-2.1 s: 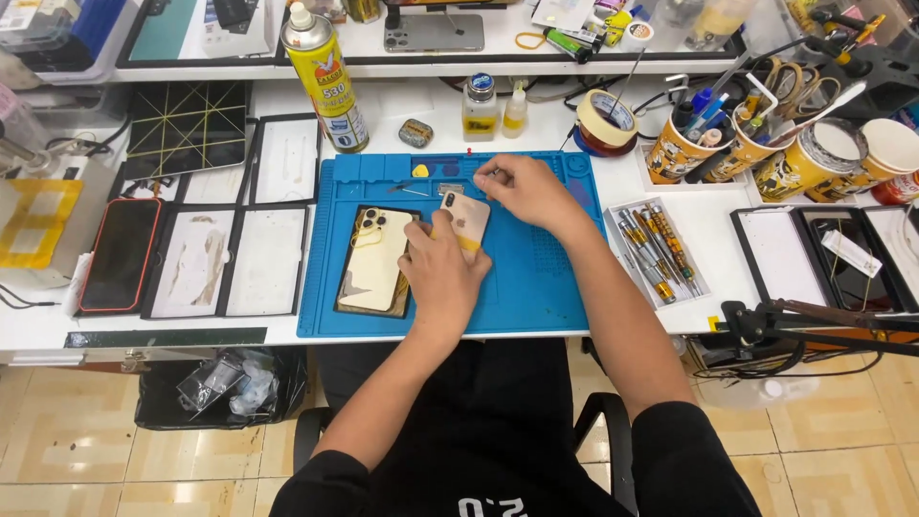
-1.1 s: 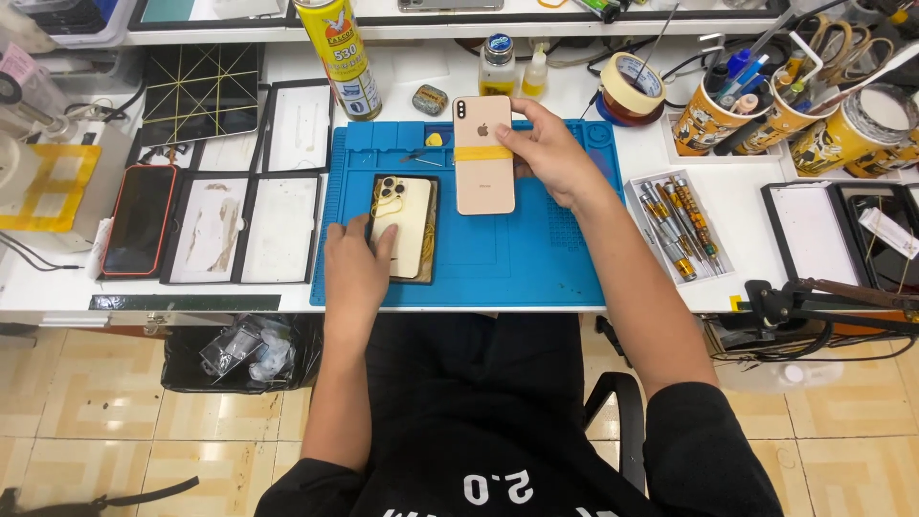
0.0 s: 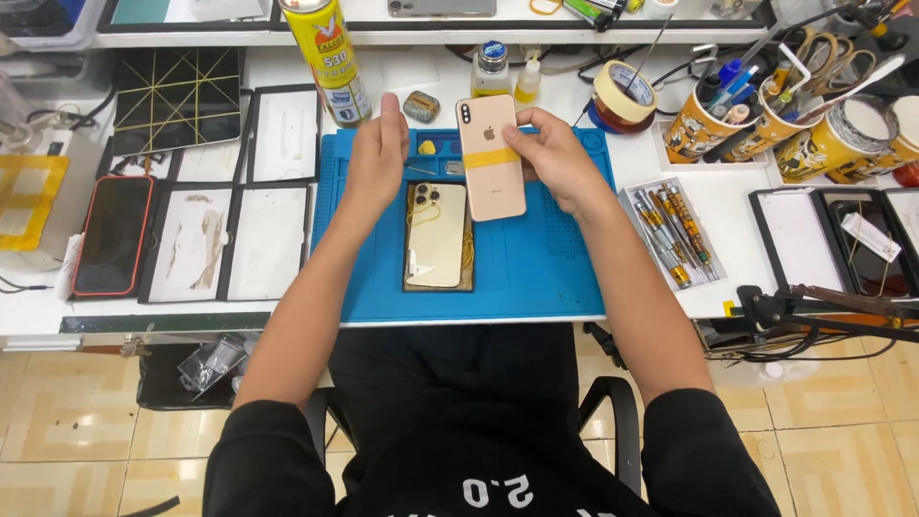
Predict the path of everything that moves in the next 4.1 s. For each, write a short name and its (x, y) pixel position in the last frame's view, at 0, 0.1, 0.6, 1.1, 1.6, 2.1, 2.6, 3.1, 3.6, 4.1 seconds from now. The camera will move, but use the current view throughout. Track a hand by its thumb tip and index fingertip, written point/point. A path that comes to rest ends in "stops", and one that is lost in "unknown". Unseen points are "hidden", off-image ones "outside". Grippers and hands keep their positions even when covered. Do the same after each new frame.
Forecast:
rose-gold phone housing with yellow bands: (491, 158) (485, 146) (462, 143) (467, 133) (494, 130) (495, 153) (482, 214) (482, 213) (486, 200) (488, 205)
left hand: (392, 99)/(387, 154) (409, 111)/(422, 132) (448, 147)/(454, 142) (453, 149)/(450, 136) (444, 228)/(428, 198) (442, 202)/(441, 193) (452, 156)/(457, 143) (452, 164)/(459, 150) (495, 369)/(525, 360) (521, 326)/(553, 323)
right hand: (503, 128)/(501, 130) (503, 123)/(502, 121) (540, 92)/(462, 127) (499, 122)/(466, 119) (499, 146)/(493, 103) (495, 135)/(470, 151) (470, 176)/(450, 148) (466, 182)/(463, 179) (477, 169)/(472, 164) (483, 170)/(478, 164)

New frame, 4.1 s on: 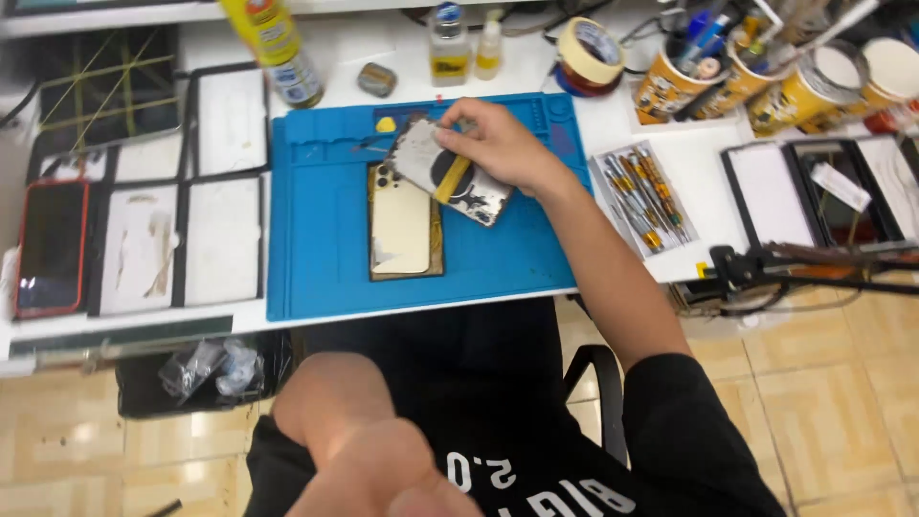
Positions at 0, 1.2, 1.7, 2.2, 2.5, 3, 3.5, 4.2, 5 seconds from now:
rose-gold phone housing with yellow bands: (449, 172) (440, 152) (421, 137) (419, 140) (417, 136) (431, 166) (422, 160) (436, 165) (461, 183)
yellow rubber band: hidden hidden hidden hidden hidden hidden (388, 81) (405, 109) hidden
left hand: (469, 306)/(502, 300) (432, 132)/(428, 121) (416, 106)/(406, 94) (414, 159)/(421, 130) (421, 145)/(415, 138) (420, 154)/(420, 136) (379, 72)/(373, 64) (399, 75)/(402, 91) (422, 98)/(425, 148)
right hand: (440, 134)/(435, 128) (434, 122)/(427, 107) (438, 132)/(404, 107) (417, 182)/(415, 108) (406, 171)/(416, 111) (433, 139)/(429, 131) (419, 139)/(404, 99) (428, 145)/(419, 136) (432, 151)/(428, 153)

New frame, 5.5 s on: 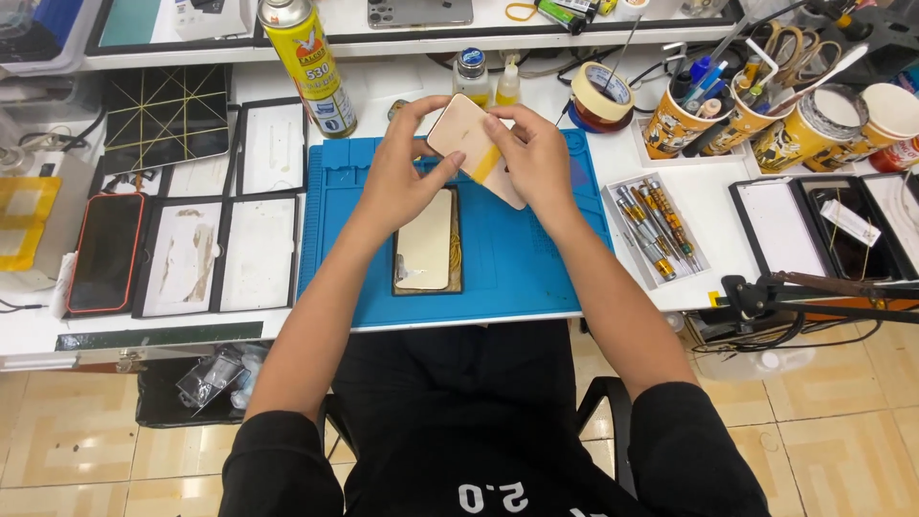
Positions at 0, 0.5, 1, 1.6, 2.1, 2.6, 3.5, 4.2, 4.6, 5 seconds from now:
rose-gold phone housing with yellow bands: (480, 152) (472, 129) (468, 131) (469, 131) (471, 129) stops
left hand: (458, 155)/(446, 98) (455, 138)/(439, 129) (443, 134)/(441, 124) (443, 137)/(443, 129) (453, 146)/(455, 139) (451, 144)/(454, 131) (453, 144)/(456, 134) (456, 150)/(457, 140) (458, 153)/(459, 143) (442, 147)/(441, 124)
right hand: (488, 115)/(485, 112) (487, 119)/(493, 96) (481, 120)/(493, 104) (483, 121)/(494, 105) (485, 118)/(496, 102) (490, 115)/(506, 99) (496, 111)/(514, 99) (502, 109)/(517, 105) (505, 108)/(519, 108) (501, 104)/(513, 98)

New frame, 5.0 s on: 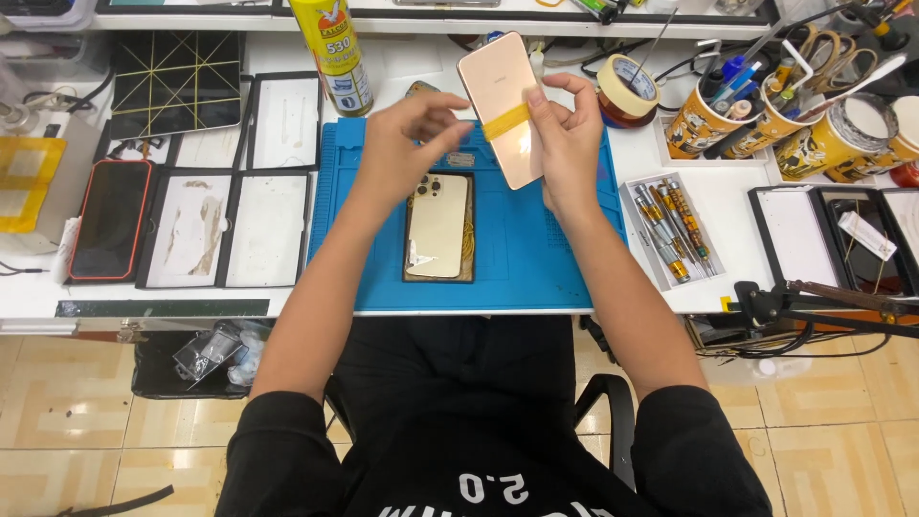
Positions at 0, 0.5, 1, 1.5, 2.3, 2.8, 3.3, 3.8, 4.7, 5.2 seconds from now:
rose-gold phone housing with yellow bands: (505, 112) (487, 126) (489, 144) (476, 194) (486, 183) (524, 151) (506, 185) (492, 144) (492, 153) (488, 173)
yellow rubber band: hidden hidden hidden (447, 127) (429, 135) (488, 163) hidden hidden hidden hidden
left hand: (469, 131)/(469, 107) (435, 201)/(433, 187) (433, 191)/(432, 189) (457, 136)/(455, 111) (417, 93)/(402, 91) (457, 122)/(460, 182) (478, 159)/(485, 149) (467, 136)/(460, 72) (468, 170)/(463, 91) (471, 211)/(476, 116)
right hand: (533, 90)/(545, 84) (513, 106)/(506, 108) (509, 119)/(499, 114) (469, 161)/(455, 129) (477, 147)/(477, 153) (524, 105)/(510, 121) (496, 141)/(488, 140) (505, 115)/(499, 95) (505, 124)/(507, 123) (493, 142)/(490, 138)

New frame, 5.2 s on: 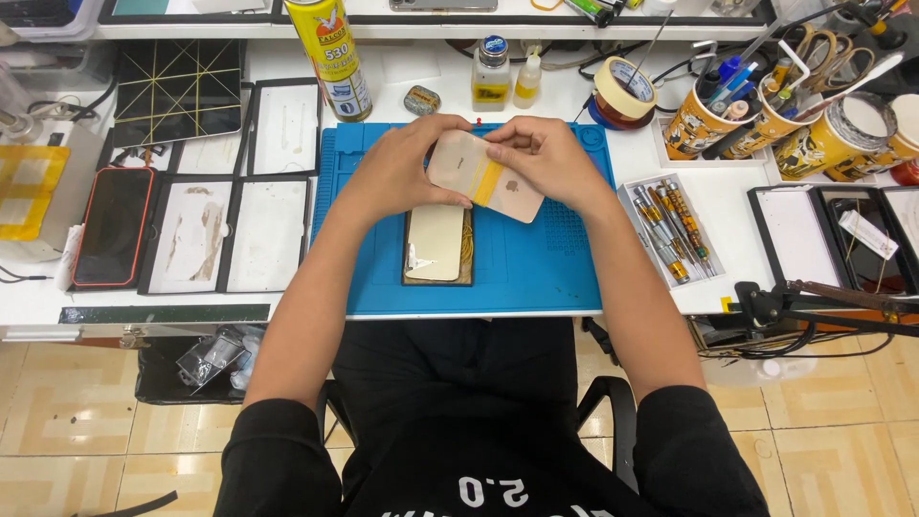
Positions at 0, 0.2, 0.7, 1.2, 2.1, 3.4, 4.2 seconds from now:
rose-gold phone housing with yellow bands: (485, 177) (490, 168) (493, 173) (494, 169) (494, 166) (515, 129) (533, 129)
left hand: (469, 215)/(473, 121) (468, 214)/(465, 119) (475, 213)/(470, 125) (461, 203)/(469, 125) (472, 201)/(474, 116) (464, 241)/(466, 220) (476, 214)/(473, 213)
right hand: (490, 146)/(487, 142) (499, 136)/(490, 125) (505, 139)/(503, 128) (504, 134)/(504, 125) (507, 128)/(503, 127) (543, 103)/(557, 69) (535, 102)/(525, 91)

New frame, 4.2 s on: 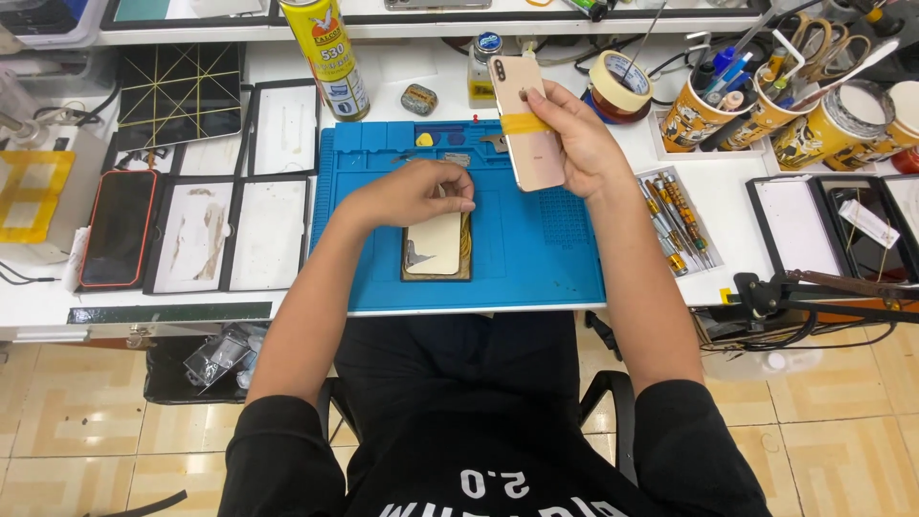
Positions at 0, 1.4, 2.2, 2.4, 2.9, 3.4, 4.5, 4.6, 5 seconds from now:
rose-gold phone housing with yellow bands: (527, 122) (523, 129) (497, 144) (490, 132) (489, 143) (495, 168) (487, 162) stops
left hand: (473, 208)/(469, 207) (462, 154)/(458, 142) (468, 152)/(465, 98) (444, 118)/(433, 99) (451, 133)/(451, 90) (461, 185)/(459, 100) (478, 203)/(479, 125) (477, 204)/(478, 125) (458, 193)/(471, 117)
right hand: (528, 95)/(519, 85) (533, 94)/(526, 103) (504, 118)/(496, 99) (502, 112)/(503, 92) (500, 120)/(503, 112) (498, 142)/(499, 132) (497, 135)/(496, 141) stops

